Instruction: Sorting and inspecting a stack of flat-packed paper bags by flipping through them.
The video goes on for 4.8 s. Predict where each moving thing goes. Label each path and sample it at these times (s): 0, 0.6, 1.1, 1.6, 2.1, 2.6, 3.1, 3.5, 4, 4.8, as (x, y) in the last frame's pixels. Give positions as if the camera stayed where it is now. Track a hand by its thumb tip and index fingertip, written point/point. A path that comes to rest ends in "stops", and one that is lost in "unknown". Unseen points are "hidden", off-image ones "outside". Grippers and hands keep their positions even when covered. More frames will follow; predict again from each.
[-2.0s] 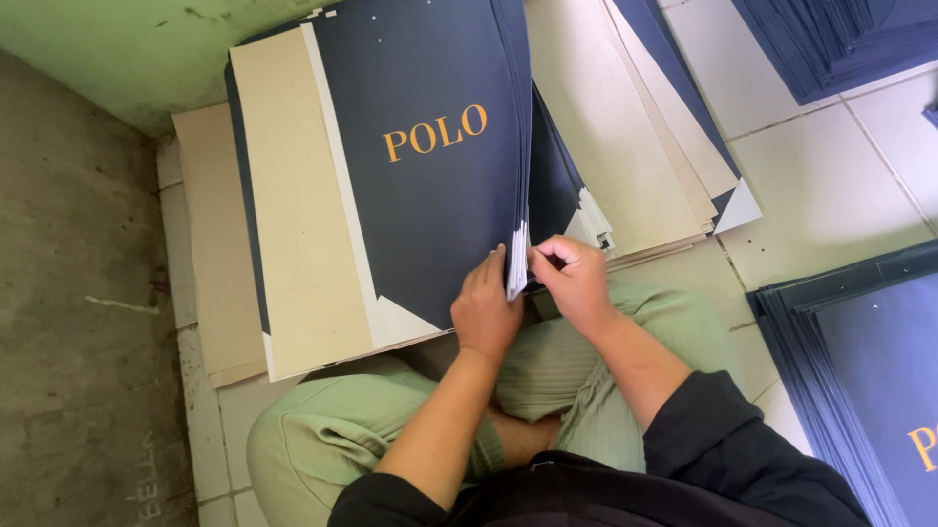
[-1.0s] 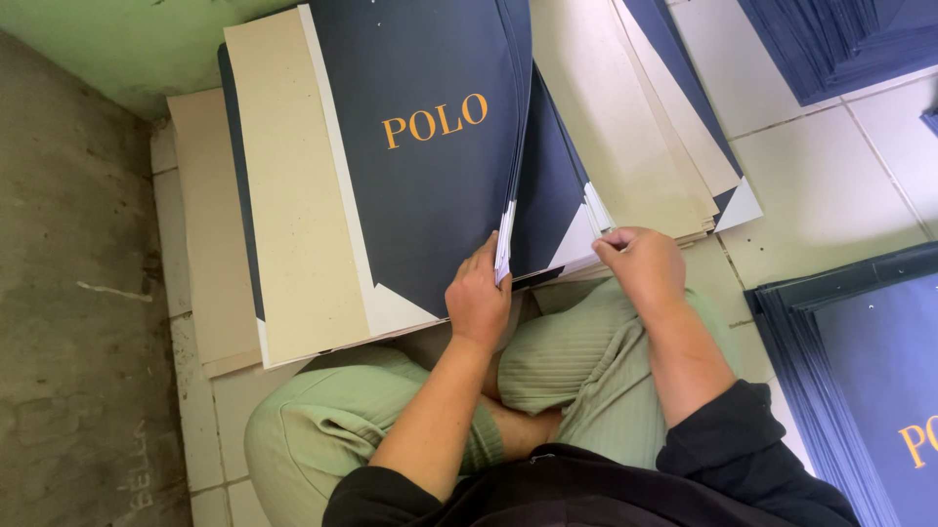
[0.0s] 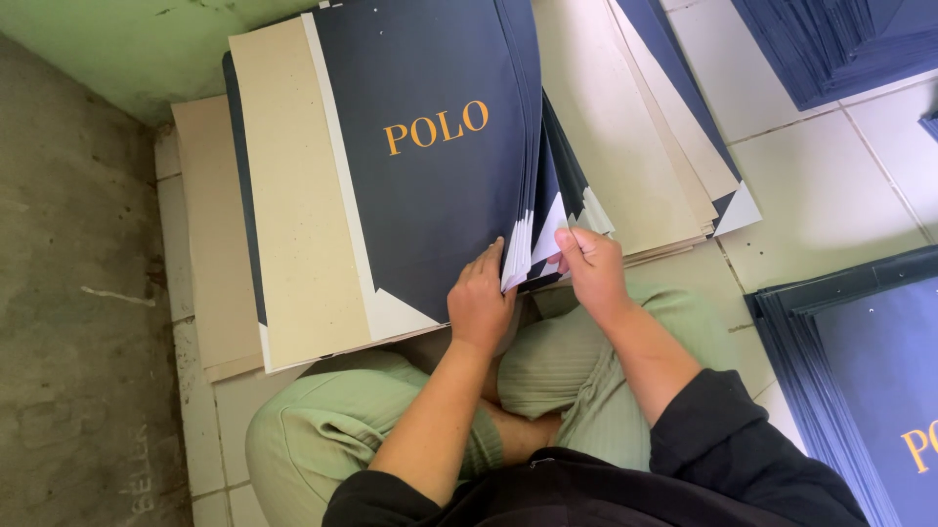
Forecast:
right hand: (556, 229)/(551, 263) (597, 229)/(586, 230) (592, 255)/(595, 251) (570, 246)/(582, 260) (545, 244)/(552, 258) (540, 241)/(549, 270) (600, 248)/(612, 254) (568, 244)/(589, 265) (544, 239)/(555, 250) (543, 228)/(542, 245)

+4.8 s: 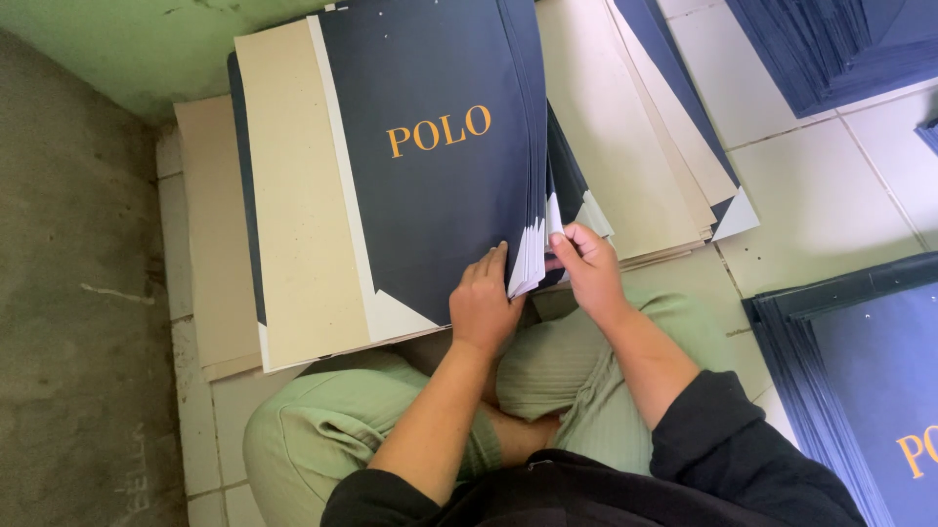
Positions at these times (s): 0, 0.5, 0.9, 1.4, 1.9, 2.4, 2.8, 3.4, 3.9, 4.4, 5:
left hand: (525, 287)/(503, 244) (502, 268)/(496, 244) (503, 273)/(498, 243) (507, 276)/(499, 241) (515, 279)/(501, 242) (518, 284)/(502, 246) (509, 281)/(499, 242) (512, 279)/(501, 242) (512, 280)/(501, 242) (515, 280)/(502, 243) (502, 273)/(494, 234)
right hand: (546, 231)/(544, 248) (595, 235)/(597, 240) (592, 247)/(598, 245) (570, 242)/(586, 247) (568, 228)/(566, 239) (550, 243)/(559, 261) (606, 231)/(610, 243) (581, 257)/(587, 252) (579, 251)/(581, 243) (567, 240)/(563, 250) (556, 235)/(547, 251)

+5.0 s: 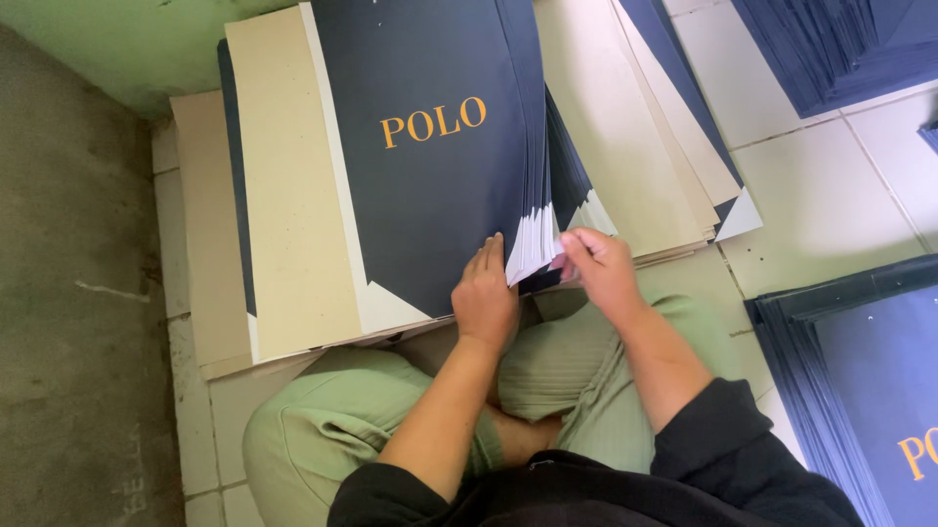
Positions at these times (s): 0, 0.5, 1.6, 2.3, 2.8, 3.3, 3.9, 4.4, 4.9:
right hand: (561, 235)/(551, 251) (583, 256)/(595, 250) (556, 240)/(553, 266) (603, 246)/(605, 248) (585, 242)/(596, 237) (570, 230)/(564, 231) (561, 231)/(555, 242) (600, 252)/(602, 250) (580, 250)/(579, 255)

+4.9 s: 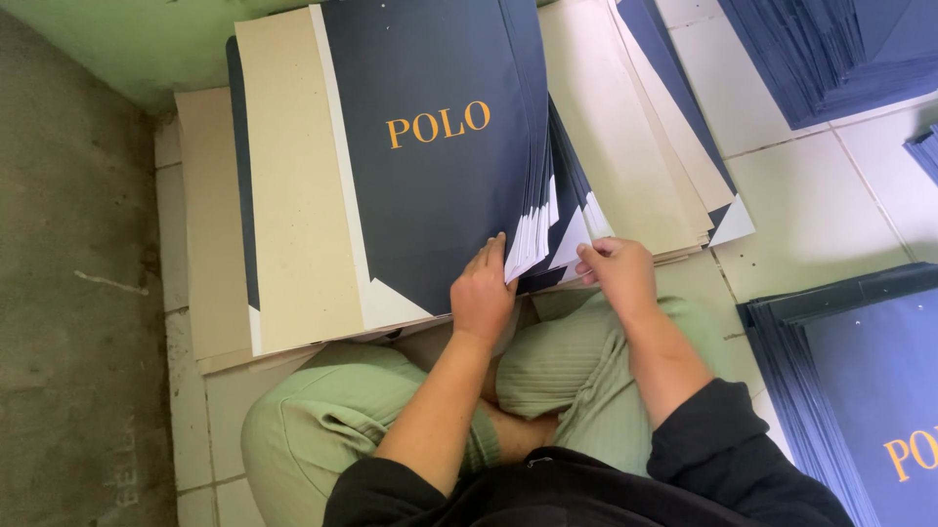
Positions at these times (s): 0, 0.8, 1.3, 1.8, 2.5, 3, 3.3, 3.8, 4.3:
right hand: (581, 251)/(580, 256) (570, 233)/(563, 243) (609, 244)/(611, 243) (588, 243)/(587, 247) (573, 228)/(564, 233) (600, 250)/(605, 255) (582, 250)/(589, 260) (570, 235)/(563, 241) (583, 230)/(562, 226)

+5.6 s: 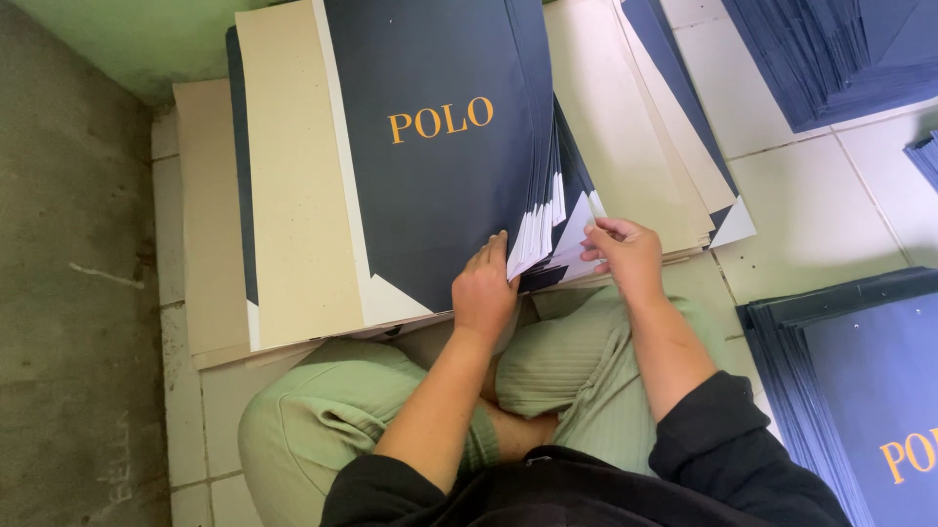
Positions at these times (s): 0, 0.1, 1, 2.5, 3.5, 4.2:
stack of navy POLO paper bags: (397, 162) (397, 163) (396, 160) (409, 150) stops
left hand: (515, 269)/(502, 232) (515, 268)/(502, 231) (523, 270)/(505, 232) (439, 243)/(430, 235) (479, 245)/(472, 255) (468, 243)/(465, 251)
right hand: (588, 228)/(596, 223) (583, 230)/(586, 231) (573, 217)/(560, 234) (587, 235)/(606, 229) (607, 226)/(598, 218) (586, 230)/(591, 233)

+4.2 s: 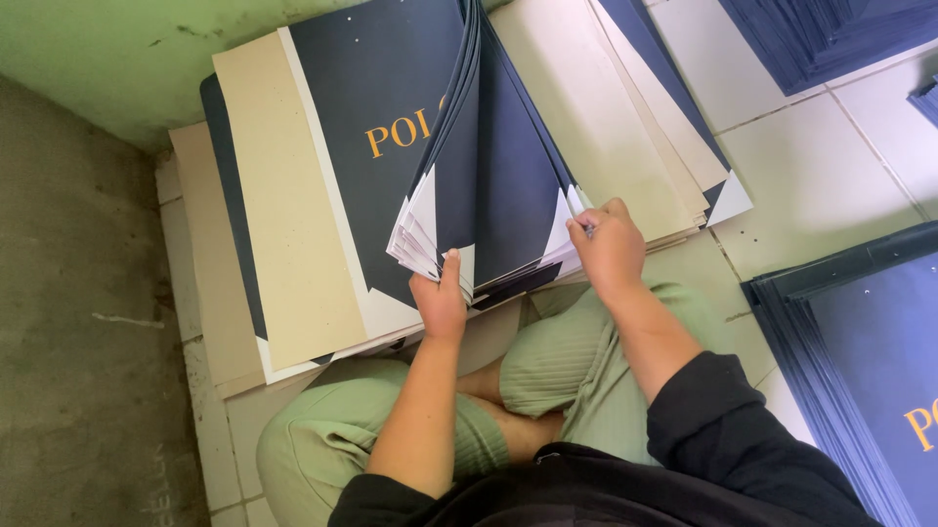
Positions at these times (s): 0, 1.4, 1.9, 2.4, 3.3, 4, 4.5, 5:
left hand: (455, 253)/(454, 261) (518, 279)/(492, 232) (500, 263)/(489, 229) (480, 251)/(463, 251) (481, 260)/(468, 236) (483, 256)/(467, 235) (503, 273)/(488, 232) (494, 264)/(489, 231)
right hand: (572, 227)/(577, 229) (534, 246)/(545, 269) (527, 245)/(534, 263) (591, 228)/(591, 218) (562, 208)/(557, 207) (543, 210)/(542, 205) (533, 217)/(535, 247) (531, 230)/(542, 249)

